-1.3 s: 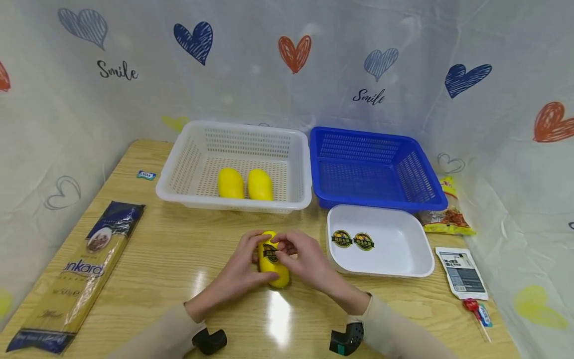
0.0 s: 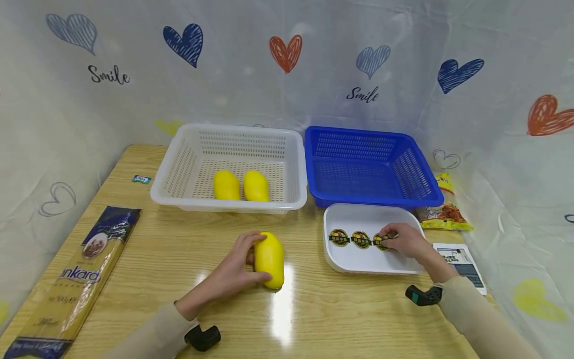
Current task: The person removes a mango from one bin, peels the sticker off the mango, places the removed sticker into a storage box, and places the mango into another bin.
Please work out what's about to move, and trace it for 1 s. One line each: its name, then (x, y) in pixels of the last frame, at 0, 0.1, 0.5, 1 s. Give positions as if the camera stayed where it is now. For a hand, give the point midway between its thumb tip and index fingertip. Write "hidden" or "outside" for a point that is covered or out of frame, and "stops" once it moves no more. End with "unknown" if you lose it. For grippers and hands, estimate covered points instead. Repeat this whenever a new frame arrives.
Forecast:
yellow mango: (269, 261) (269, 261) (269, 261) (282, 267)
left hand: (267, 256) (267, 256) (267, 257) (278, 261)
right hand: (379, 243) (380, 242) (377, 240) (299, 257)

